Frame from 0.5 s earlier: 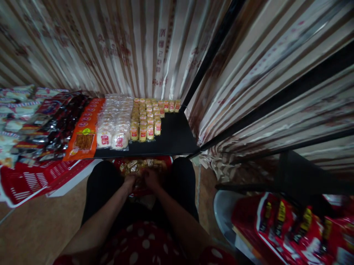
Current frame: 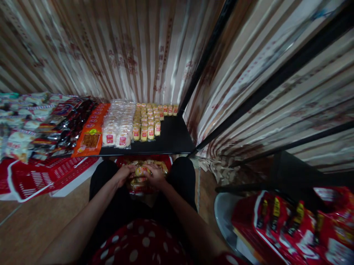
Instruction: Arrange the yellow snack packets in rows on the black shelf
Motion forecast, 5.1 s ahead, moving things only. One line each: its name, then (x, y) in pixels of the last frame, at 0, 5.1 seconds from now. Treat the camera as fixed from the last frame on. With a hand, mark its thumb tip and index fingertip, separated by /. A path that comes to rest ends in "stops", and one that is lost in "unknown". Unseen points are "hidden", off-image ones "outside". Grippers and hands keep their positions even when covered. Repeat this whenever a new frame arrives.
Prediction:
yellow snack packet: (141, 171) (163, 118)

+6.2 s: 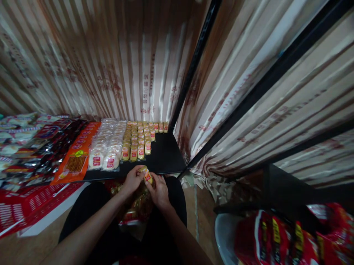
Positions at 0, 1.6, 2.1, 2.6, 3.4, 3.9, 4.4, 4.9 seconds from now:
yellow snack packet: (147, 176) (155, 136) (153, 139) stops
left hand: (144, 172)/(145, 168) (160, 148)/(160, 142) unknown

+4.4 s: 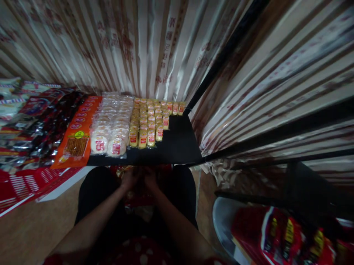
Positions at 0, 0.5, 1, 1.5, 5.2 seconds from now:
yellow snack packet: hidden (144, 178) (154, 171) (162, 164) (167, 129)
left hand: (139, 173)/(138, 172) (143, 184)/(143, 174) (155, 180)/(153, 173) (162, 163)/(159, 167) (135, 173)/(139, 169)
right hand: (145, 174)/(142, 168) (152, 176)/(152, 173) (165, 169)/(163, 166) (170, 167)/(169, 156) (139, 170)/(139, 167)

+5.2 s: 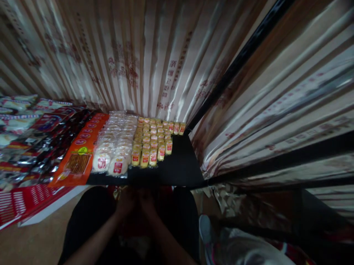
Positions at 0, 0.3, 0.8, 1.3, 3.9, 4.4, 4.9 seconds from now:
yellow snack packet: hidden (140, 201) (150, 193) (181, 167) (182, 132) stops
left hand: (134, 194)/(137, 189) (139, 204)/(140, 200) (148, 199)/(146, 193) (174, 173)/(175, 167) (167, 203)/(167, 190) (126, 205)/(130, 198) (128, 199)/(132, 192)
right hand: (138, 191)/(138, 188) (143, 199)/(142, 195) (149, 199)/(152, 190) (182, 173)/(180, 166) (160, 189)/(158, 181) (128, 208)/(126, 202) (136, 204)/(133, 197)

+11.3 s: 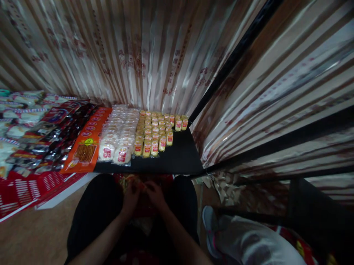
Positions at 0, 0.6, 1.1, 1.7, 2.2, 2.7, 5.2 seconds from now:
yellow snack packet: (142, 186) (153, 179) (179, 152) (179, 122) (177, 120) hidden (171, 123)
left hand: (139, 187)/(136, 180) (151, 180)/(150, 175) (176, 151)/(178, 145) (176, 119)/(176, 116) (176, 116)/(175, 115) unknown
right hand: (145, 188)/(143, 185) (159, 185)/(157, 178) (179, 156)/(178, 151) (184, 133)/(183, 124) (182, 136)/(181, 126) (182, 137)/(181, 126) (139, 199)/(133, 194)

